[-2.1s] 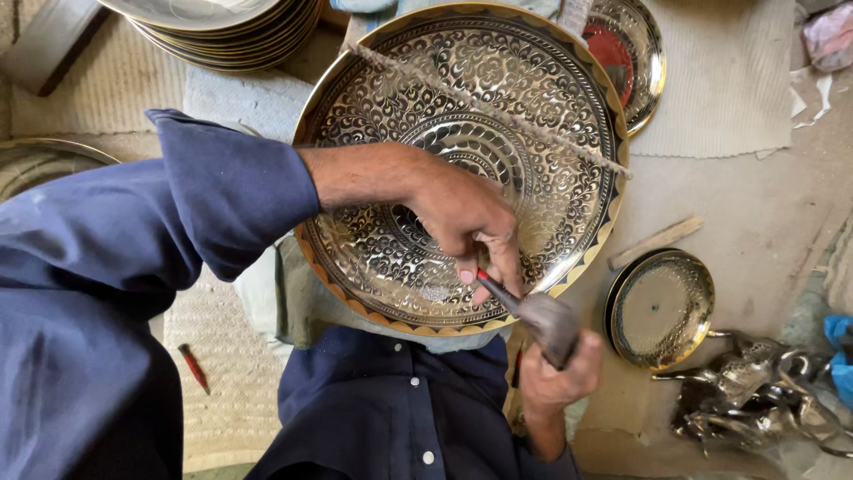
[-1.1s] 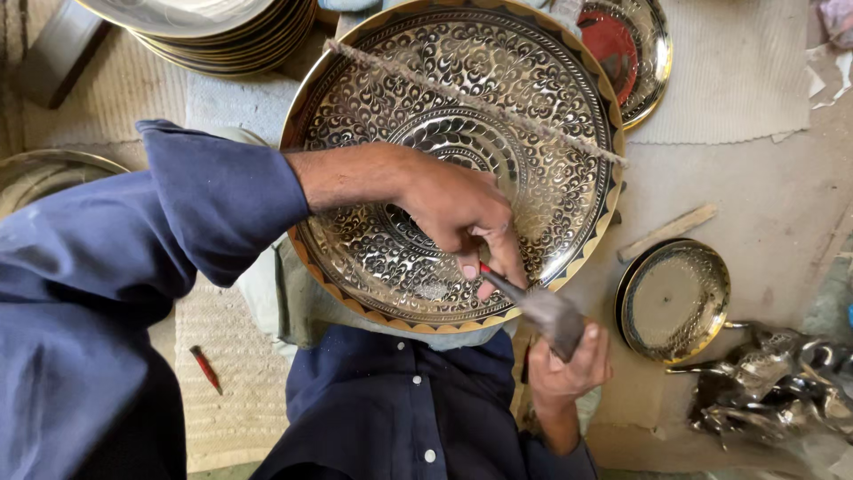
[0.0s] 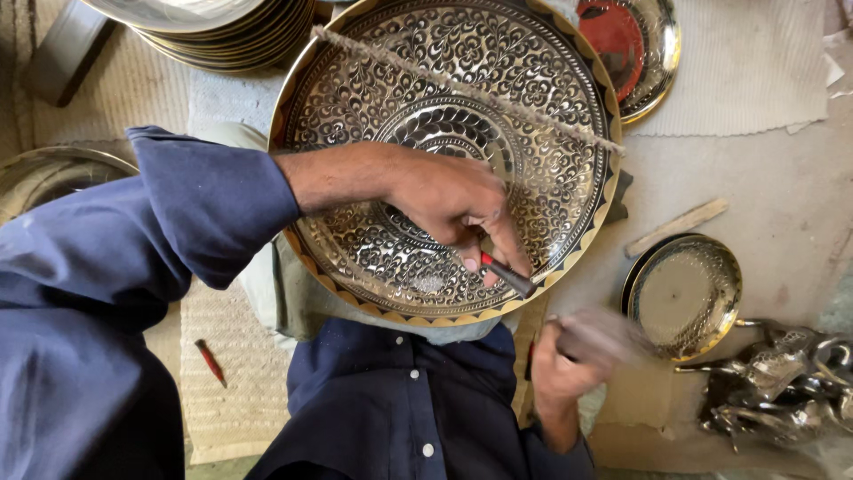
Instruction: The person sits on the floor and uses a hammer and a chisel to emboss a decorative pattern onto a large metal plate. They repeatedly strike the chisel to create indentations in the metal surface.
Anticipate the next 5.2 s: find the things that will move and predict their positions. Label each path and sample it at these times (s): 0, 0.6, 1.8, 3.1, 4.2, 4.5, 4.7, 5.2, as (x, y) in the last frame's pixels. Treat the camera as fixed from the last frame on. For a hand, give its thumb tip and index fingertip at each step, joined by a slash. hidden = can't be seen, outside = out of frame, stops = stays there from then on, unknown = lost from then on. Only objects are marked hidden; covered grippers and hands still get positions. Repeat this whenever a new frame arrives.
metal chisel with red band: (508, 275) (508, 280) (518, 270) (514, 265) (517, 269) (511, 264) (526, 258) (528, 235)
dark wooden mallet: (600, 340) (637, 361) (638, 360) (578, 299) (638, 331) (573, 297) (695, 372) (602, 303)
left hand: (474, 271)/(527, 281) (472, 277)/(530, 289) (484, 274)/(545, 275) (482, 258)/(541, 268) (482, 265)/(534, 270) (486, 263)/(540, 273) (496, 265)/(551, 256) (500, 249)/(555, 226)
right hand: (557, 321)/(601, 315) (563, 322)/(587, 321) (571, 324)/(612, 319) (568, 318)/(612, 308) (570, 317)/(637, 312) (577, 319)/(628, 307) (594, 314)/(685, 324) (528, 301)/(591, 285)

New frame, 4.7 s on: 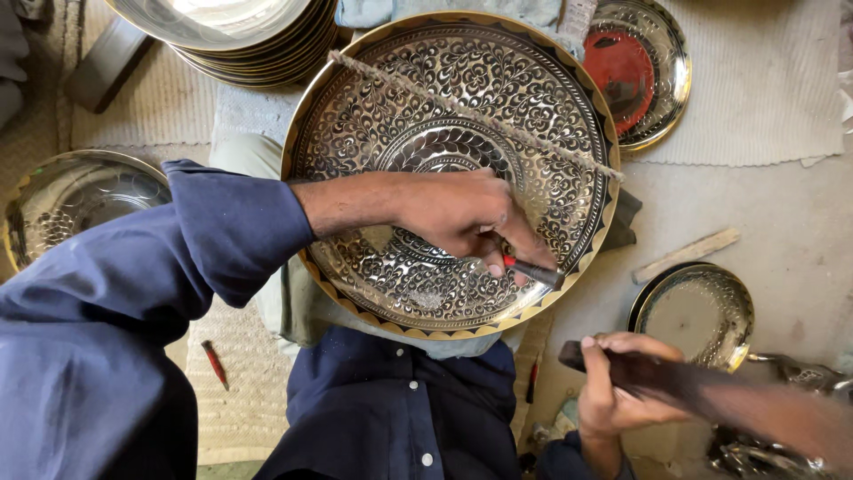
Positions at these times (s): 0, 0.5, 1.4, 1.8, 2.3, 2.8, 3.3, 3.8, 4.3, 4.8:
metal chisel with red band: (533, 271) (536, 248) (529, 261) (528, 262) (532, 264) (525, 257) (543, 222) (535, 246) stops
dark wooden mallet: (700, 393) (608, 320) (594, 284) (598, 287) (680, 305) (589, 285) (651, 264) (602, 259) (681, 273) (653, 263)
left hand: (503, 276)/(558, 269) (508, 261)/(563, 240) (499, 270)/(555, 258) (504, 271)/(555, 265) (507, 273)/(557, 263) (501, 268)/(540, 267) (518, 246)/(562, 207) (505, 260)/(553, 236) (510, 264)/(565, 240) (511, 269)/(566, 242)
right hand: (599, 330)/(691, 344) (534, 313)/(598, 301) (580, 317)/(635, 288) (592, 316)/(627, 297) (597, 314)/(669, 284) (598, 315)/(657, 286) (591, 297)/(668, 260) (610, 299)/(663, 281) (599, 291)/(669, 265) (606, 296)/(645, 259)

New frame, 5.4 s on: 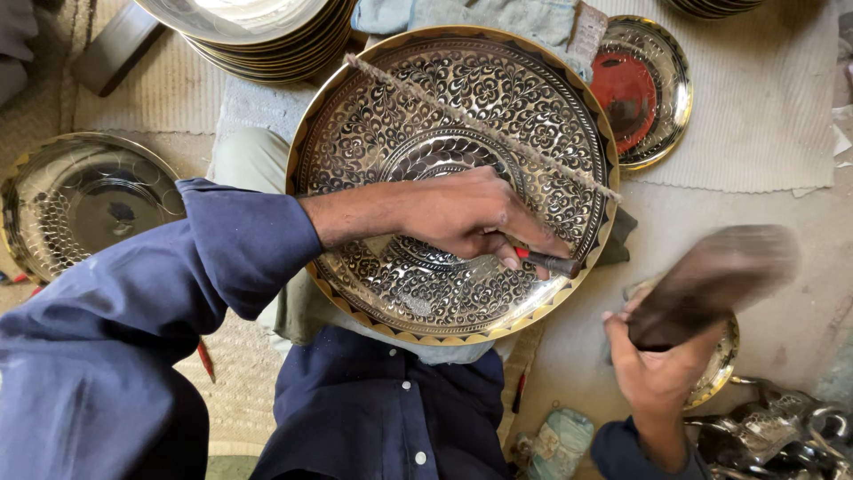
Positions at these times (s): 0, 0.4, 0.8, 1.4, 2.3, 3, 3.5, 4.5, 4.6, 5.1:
metal chisel with red band: (548, 261) (549, 259) (547, 247) hidden hidden (472, 265) (546, 227) (551, 244) (542, 245) (548, 248)
dark wooden mallet: (706, 287) (692, 287) (616, 265) (628, 315) (619, 313) (610, 307) (696, 321) (722, 265) (613, 257) (672, 269)
left hand: (521, 274)/(577, 253) (518, 273)/(573, 250) (524, 264)/(570, 239) outside outside (488, 285)/(511, 269) (517, 253)/(570, 210) (520, 263)/(578, 228) stops
right hand: (619, 315)/(663, 283) (621, 315)/(668, 276) (609, 310)/(666, 280) (538, 305)/(581, 297) (536, 308)/(592, 298) (529, 314)/(584, 297) (583, 326)/(664, 314) (620, 304)/(688, 281) (622, 301)/(671, 281) (612, 292)/(671, 258)

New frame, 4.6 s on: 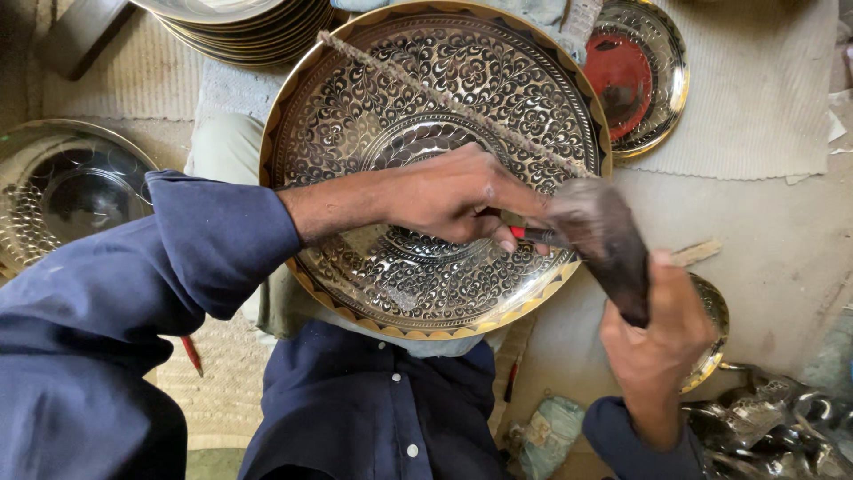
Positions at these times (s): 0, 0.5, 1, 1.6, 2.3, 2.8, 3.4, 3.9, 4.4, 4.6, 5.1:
metal chisel with red band: (537, 236) (543, 240) (544, 239) (546, 237) (540, 213) (543, 214) (544, 217) (539, 218) (544, 217) (544, 217) (541, 189)
dark wooden mallet: (606, 247) (665, 259) (723, 248) (731, 246) (630, 228) (648, 238) (733, 205) (625, 221) (729, 211) (705, 212) (635, 198)
left hand: (514, 255)/(573, 219) (514, 258)/(574, 223) (511, 257)/(562, 228) (517, 254)/(569, 222) (508, 215)/(566, 190) (515, 227)/(570, 191) (518, 228)/(570, 192) (513, 229)/(570, 192) (517, 231)/(569, 198) (521, 231)/(570, 199) (520, 210)/(555, 165)
right hand: (614, 291)/(663, 271) (606, 282)/(664, 248) (618, 281)/(652, 250) (632, 284)/(669, 257) (643, 272)/(687, 245) (626, 275)/(677, 224) (635, 259)/(679, 211) (645, 270)/(682, 247) (644, 268)/(685, 243) (651, 272)/(684, 233) (651, 252)/(689, 199)

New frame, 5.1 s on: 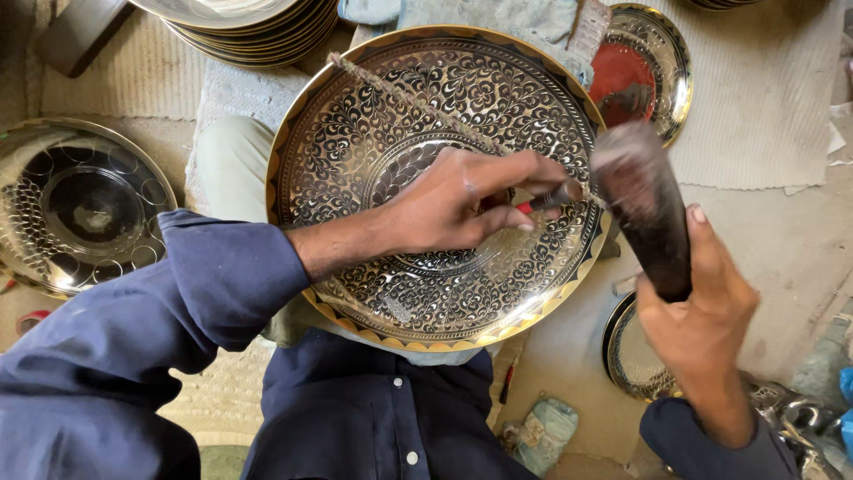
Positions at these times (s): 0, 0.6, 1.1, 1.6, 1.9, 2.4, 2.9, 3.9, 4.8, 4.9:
metal chisel with red band: (549, 200) (536, 214) (547, 215) (549, 212) (546, 214) (550, 203) (537, 189) (540, 192) (530, 190) (535, 184)
dark wooden mallet: (644, 208) (622, 215) (681, 212) (693, 214) (646, 211) (785, 242) (712, 185) (707, 151) (634, 177) (785, 169)
left hand: (527, 220)/(564, 177) (507, 221)/(572, 190) (504, 221)/(568, 189) (513, 224)/(567, 185) (512, 224)/(568, 182) (523, 220)/(565, 181) (513, 209)/(547, 164) (510, 211)/(546, 170) (521, 212)/(548, 172) (522, 213)/(543, 166)
right hand: (658, 262)/(699, 211) (652, 265)/(718, 201) (651, 260)/(701, 211) (664, 266)/(689, 204) (665, 263)/(711, 195) (669, 252)/(738, 191) (687, 231)/(747, 199) (666, 232)/(696, 167) (678, 234)/(720, 169) (685, 227)/(735, 173)

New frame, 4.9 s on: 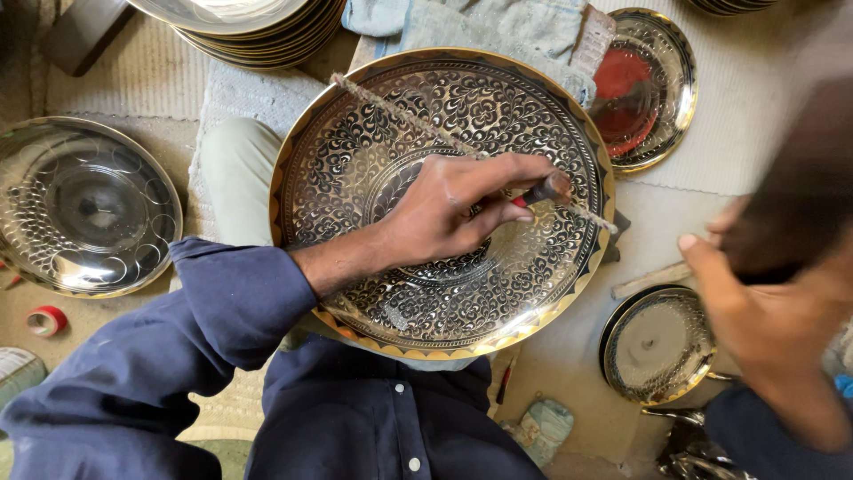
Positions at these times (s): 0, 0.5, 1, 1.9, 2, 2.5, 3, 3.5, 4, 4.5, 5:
metal chisel with red band: (542, 191) (544, 191) (540, 193) (550, 188) (531, 195) (548, 186) (521, 184) (528, 169) (516, 180) (531, 170) (514, 176)
dark wooden mallet: (797, 180) (704, 162) (618, 170) (732, 142) (615, 173) (690, 151) (608, 166) (785, 190) (587, 155) (688, 132) (601, 146)
left hand: (529, 219)/(551, 173) (524, 212)/(556, 165) (528, 211)/(553, 174) (528, 207)/(559, 159) (527, 207)/(558, 158) (527, 206)/(556, 157) (522, 199)/(544, 154) (516, 193)/(531, 153) (518, 194)/(535, 148) (515, 194)/(535, 144) (510, 192)/(530, 142)
right hand: (693, 236)/(746, 184) (724, 237)/(770, 189) (679, 235)/(724, 168) (675, 225)/(769, 130) (683, 225)/(731, 138) (674, 231)/(750, 146) (676, 249)/(698, 168) (694, 220)/(731, 192) (673, 206)/(700, 152) (656, 206)/(739, 105) (664, 206)/(682, 112)

